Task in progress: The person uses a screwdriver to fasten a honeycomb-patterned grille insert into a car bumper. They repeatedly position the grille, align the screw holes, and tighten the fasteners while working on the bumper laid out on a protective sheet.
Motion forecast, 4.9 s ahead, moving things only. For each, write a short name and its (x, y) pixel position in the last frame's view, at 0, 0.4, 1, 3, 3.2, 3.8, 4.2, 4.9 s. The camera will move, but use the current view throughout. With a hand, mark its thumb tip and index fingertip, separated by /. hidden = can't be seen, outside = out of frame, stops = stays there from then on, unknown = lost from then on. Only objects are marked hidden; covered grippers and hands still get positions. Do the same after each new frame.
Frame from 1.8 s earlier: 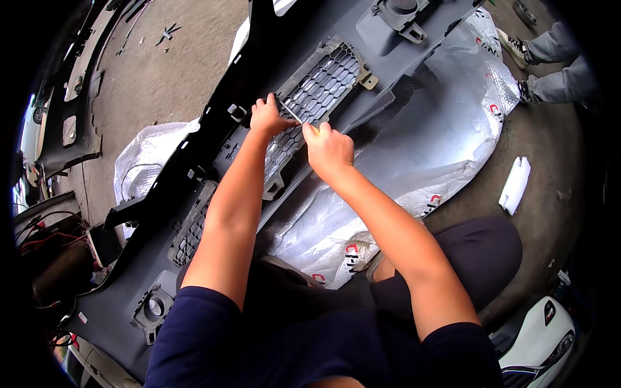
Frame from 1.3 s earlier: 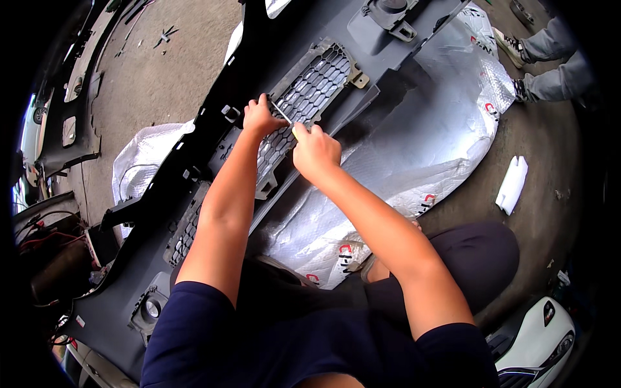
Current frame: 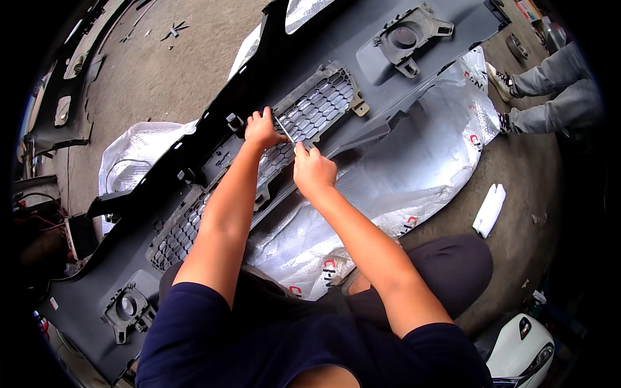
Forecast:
left hand: (282, 138)/(268, 107) (291, 140)/(269, 105) (291, 141)/(271, 107) (293, 141)/(271, 107) (289, 146)/(269, 110) (284, 135)/(263, 107) (275, 120)/(276, 106) (279, 121)/(280, 108)
right hand: (297, 157)/(304, 150) (305, 154)/(308, 143) (302, 162)/(306, 146) (308, 146)/(306, 151) (301, 158)/(307, 153) (303, 162)/(311, 151) (303, 160)/(312, 147) (312, 164)/(318, 149)

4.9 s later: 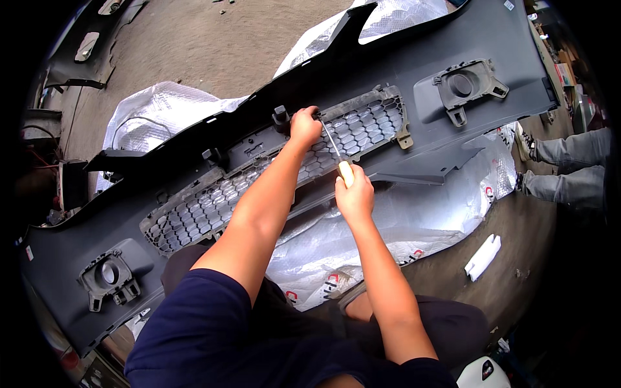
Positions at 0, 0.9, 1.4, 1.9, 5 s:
right hand: (344, 177)/(354, 164) (345, 164)/(343, 163) (345, 172)/(349, 156) (338, 171)/(344, 158) (346, 159)/(344, 156)

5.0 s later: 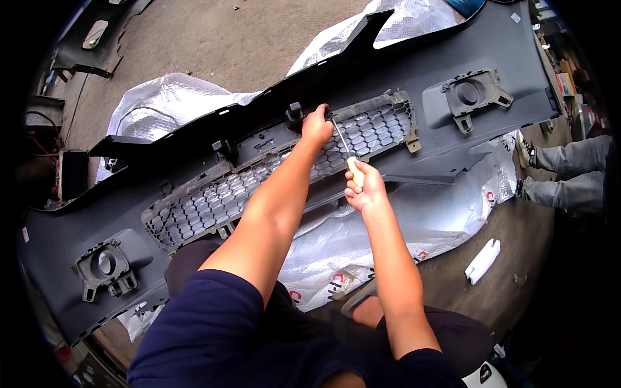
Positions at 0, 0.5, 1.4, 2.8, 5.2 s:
right hand: (354, 162)/(352, 160) (345, 176)/(347, 167) (349, 176)/(359, 165) (346, 169)/(342, 168) (343, 177)/(355, 168)

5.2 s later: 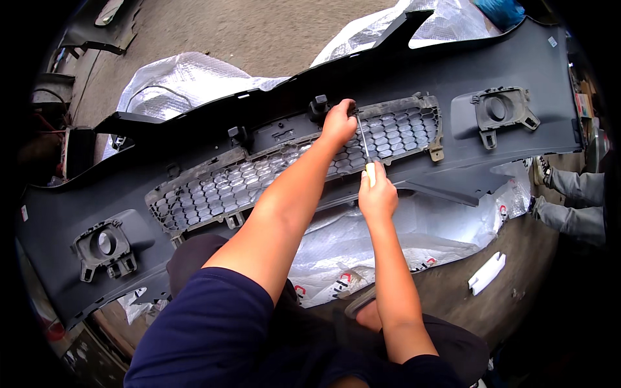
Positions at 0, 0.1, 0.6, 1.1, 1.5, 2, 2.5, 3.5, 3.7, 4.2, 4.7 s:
right hand: (366, 171)/(379, 163) (373, 167)/(368, 165) (373, 170)/(366, 171) (367, 169)/(359, 170) (362, 167)/(372, 162) (362, 165)/(356, 165) (379, 167)/(366, 165) (371, 174)/(369, 172) (370, 173)/(369, 172) (371, 173)/(376, 167) (368, 175)/(364, 172)

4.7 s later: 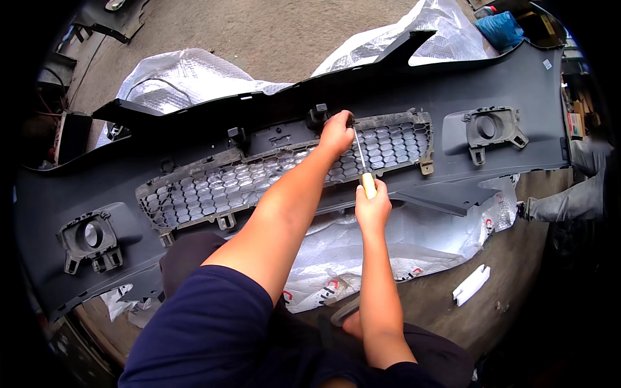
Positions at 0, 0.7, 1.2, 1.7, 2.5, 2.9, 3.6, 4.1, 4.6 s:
yellow-handled screwdriver: (366, 171) (357, 167) (358, 168) (357, 169) (359, 173) (361, 172) (379, 197) (435, 277) (417, 332)
left hand: (348, 127)/(350, 117) (346, 128)/(349, 116) (347, 130)/(350, 118) (345, 128)/(347, 116) (348, 128)/(351, 116) (349, 128)/(352, 117) (346, 127)/(350, 109) (365, 124)/(374, 109) (331, 112)/(342, 109)
right hand: (362, 182)/(359, 180) (367, 181)/(351, 174) (362, 185)/(356, 180) (364, 183)/(356, 176) (356, 191)/(370, 182) (367, 185)/(359, 183) (391, 215)/(384, 220) (439, 295)/(437, 290) (408, 333)/(411, 335)

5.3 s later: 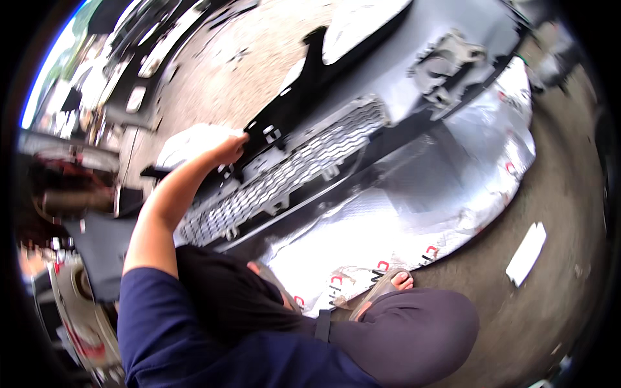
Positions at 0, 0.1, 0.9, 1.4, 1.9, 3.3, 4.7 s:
yellow-handled screwdriver: hidden hidden hidden hidden hidden (437, 268) (494, 246)
left hand: (245, 148)/(253, 140) (241, 163)/(248, 155) (205, 256)/(202, 220) (213, 252)/(206, 218) (187, 226)/(193, 232) (250, 198)/(256, 188) (388, 149)/(370, 114)
right hand: (405, 283)/(410, 282) (410, 282)/(416, 280) (418, 181)/(421, 173) (411, 167)/(414, 159) (412, 159)/(414, 151) (475, 279)/(482, 274) (491, 256)/(495, 253)

